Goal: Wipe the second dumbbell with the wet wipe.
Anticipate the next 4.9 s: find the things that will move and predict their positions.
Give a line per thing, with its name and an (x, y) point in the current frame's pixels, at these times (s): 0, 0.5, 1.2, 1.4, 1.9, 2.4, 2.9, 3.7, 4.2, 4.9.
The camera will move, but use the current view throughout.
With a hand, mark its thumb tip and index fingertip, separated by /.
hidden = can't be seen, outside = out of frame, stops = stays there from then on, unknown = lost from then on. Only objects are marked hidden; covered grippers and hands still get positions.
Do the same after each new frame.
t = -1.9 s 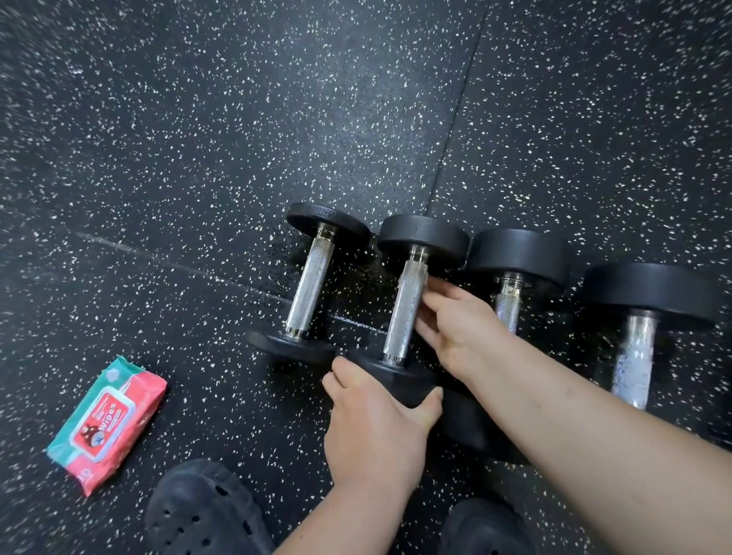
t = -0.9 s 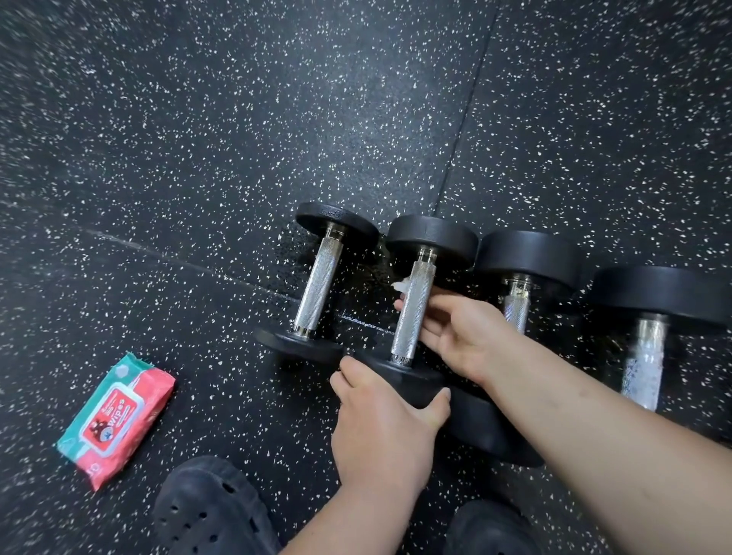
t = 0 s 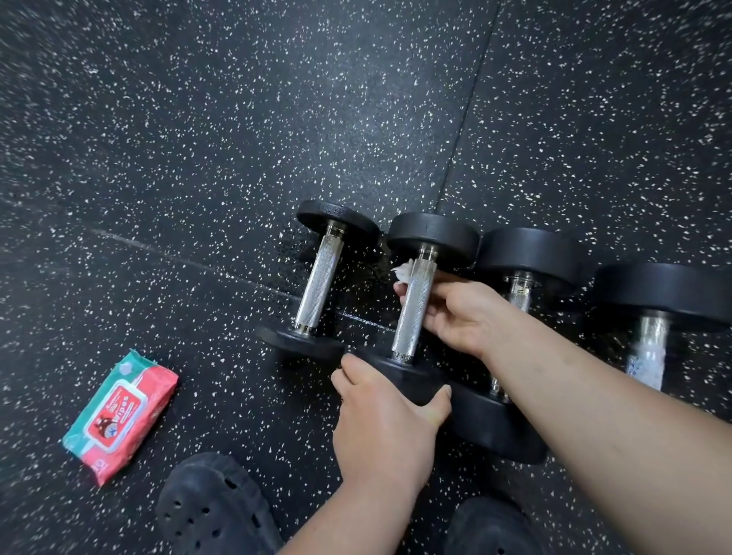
crumpled white wet wipe: (404, 272) (404, 274) (401, 285) (402, 284) (413, 295) (436, 296) (434, 298) (432, 296) (426, 308) (419, 277)
right hand: (426, 292)/(405, 276) (424, 294)/(406, 279) (430, 302)/(411, 286) (426, 306)/(405, 287) (438, 303)/(422, 291) (432, 294)/(430, 288) (435, 291)/(433, 287) (433, 291)/(432, 290) (428, 306)/(426, 304) (431, 291)/(426, 289)

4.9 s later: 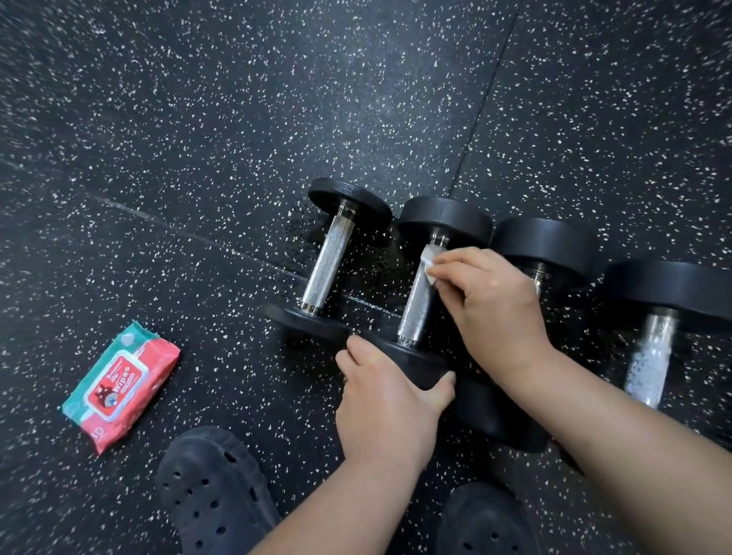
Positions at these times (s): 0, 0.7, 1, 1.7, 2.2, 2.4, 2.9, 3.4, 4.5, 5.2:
crumpled white wet wipe: (430, 262) (414, 292) (416, 271) (406, 275) (403, 289) (402, 295) (412, 282) (424, 287) (440, 282) (434, 302)
left hand: (453, 369)/(375, 352) (453, 372)/(371, 350) (452, 371)/(372, 352) (458, 373)/(370, 351) (462, 371)/(372, 353) (458, 372)/(373, 353) (455, 374)/(373, 354) (451, 374)/(368, 358) (443, 376)/(361, 359) (443, 376)/(360, 357)
right hand: (442, 277)/(437, 275) (429, 304)/(418, 299) (430, 274)/(420, 271) (432, 288)/(418, 277) (424, 287)/(405, 279) (421, 307)/(393, 291) (429, 282)/(414, 272) (439, 294)/(428, 285) (435, 288)/(443, 291) (432, 309)/(432, 301)

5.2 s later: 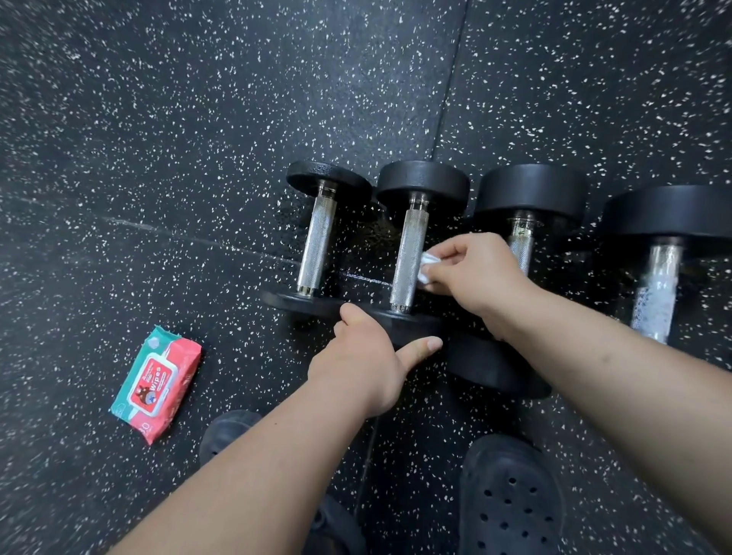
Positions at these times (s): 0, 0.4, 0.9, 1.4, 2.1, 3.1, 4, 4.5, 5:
crumpled white wet wipe: (427, 267) (427, 265) (394, 258) (390, 265) (391, 286) (386, 293) (416, 304) (417, 306) (393, 302)
right hand: (425, 274)/(423, 266) (423, 270)/(420, 264) (419, 263)/(410, 249) (421, 274)/(406, 261) (418, 293)/(408, 288) (418, 305)/(407, 298) (412, 309)/(418, 310) (421, 310)/(418, 311) (394, 307)/(412, 300)

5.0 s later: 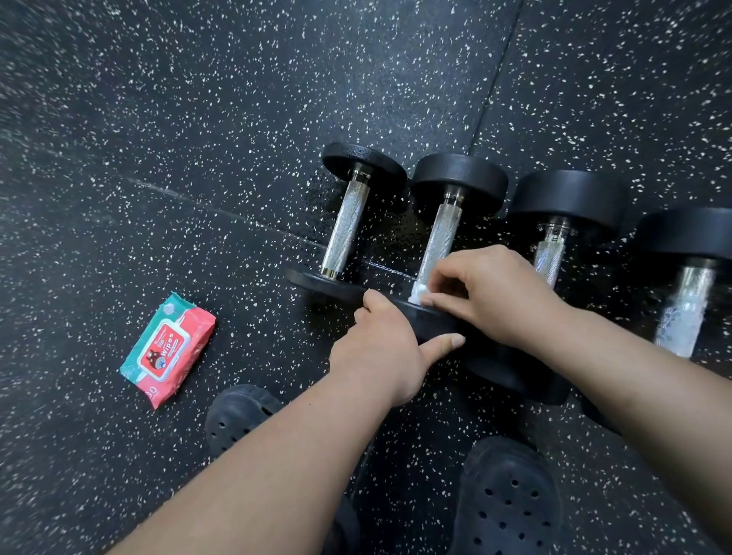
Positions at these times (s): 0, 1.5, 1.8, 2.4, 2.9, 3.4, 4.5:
crumpled white wet wipe: (420, 294) (409, 288) hidden hidden hidden hidden (417, 278)
right hand: (421, 299)/(437, 294) (415, 299)/(411, 296) (407, 295)/(406, 293) (416, 296)/(417, 297) (395, 289)/(416, 278) (395, 286)/(421, 276) (402, 273)/(426, 266)

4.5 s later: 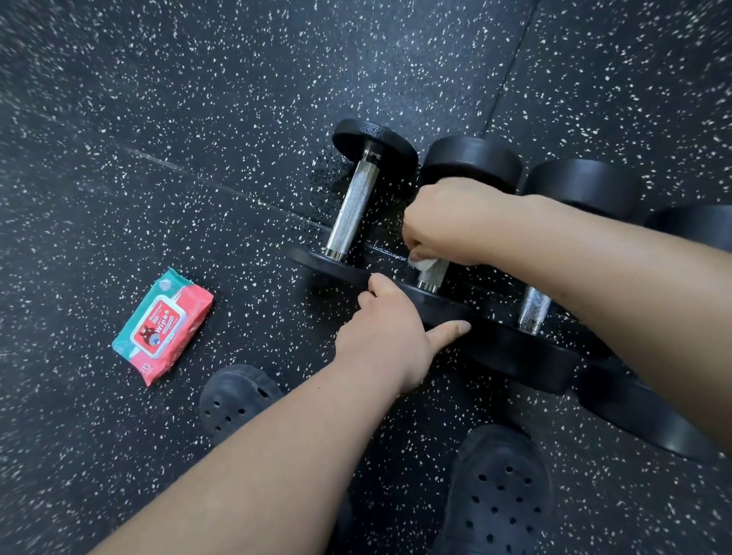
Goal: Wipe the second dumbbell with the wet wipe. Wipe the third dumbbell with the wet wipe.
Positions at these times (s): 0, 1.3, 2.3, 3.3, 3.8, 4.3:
crumpled white wet wipe: (423, 263) (440, 279) (447, 278) (448, 280) (489, 248) (625, 277)
left hand: (468, 322)/(380, 293) (466, 324)/(383, 295) (466, 323)/(380, 290) (467, 322)/(381, 291) (470, 319)/(382, 298) (533, 382)/(461, 328)
right hand: (408, 258)/(432, 252) (447, 288)/(450, 285) (445, 292)/(437, 291) (448, 297)/(449, 296) (500, 254)/(495, 265) (646, 290)/(644, 269)

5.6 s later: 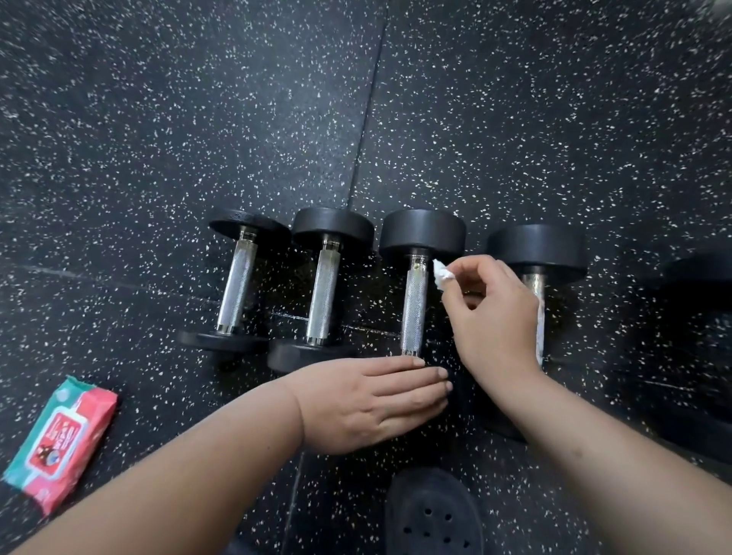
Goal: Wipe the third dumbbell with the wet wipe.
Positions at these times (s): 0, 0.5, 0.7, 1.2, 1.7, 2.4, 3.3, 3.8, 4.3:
crumpled white wet wipe: (441, 274) (435, 271) (419, 270) (417, 272) (421, 265) (429, 264) (434, 268) (412, 276) (440, 273)
left hand: (396, 408)/(442, 389) (453, 393)/(376, 350) (454, 394)/(371, 354) (461, 394)/(381, 384) (461, 394)/(388, 392) (423, 411)/(391, 394) (451, 403)/(388, 393) (469, 395)/(389, 390) (469, 394)/(391, 391)
right hand: (452, 277)/(448, 274) (446, 277)/(440, 269) (428, 274)/(427, 264) (415, 285)/(413, 282) (425, 299)/(420, 270) (406, 311)/(421, 274) (423, 298)/(430, 264) (446, 280)/(423, 275) (457, 283)/(433, 271)

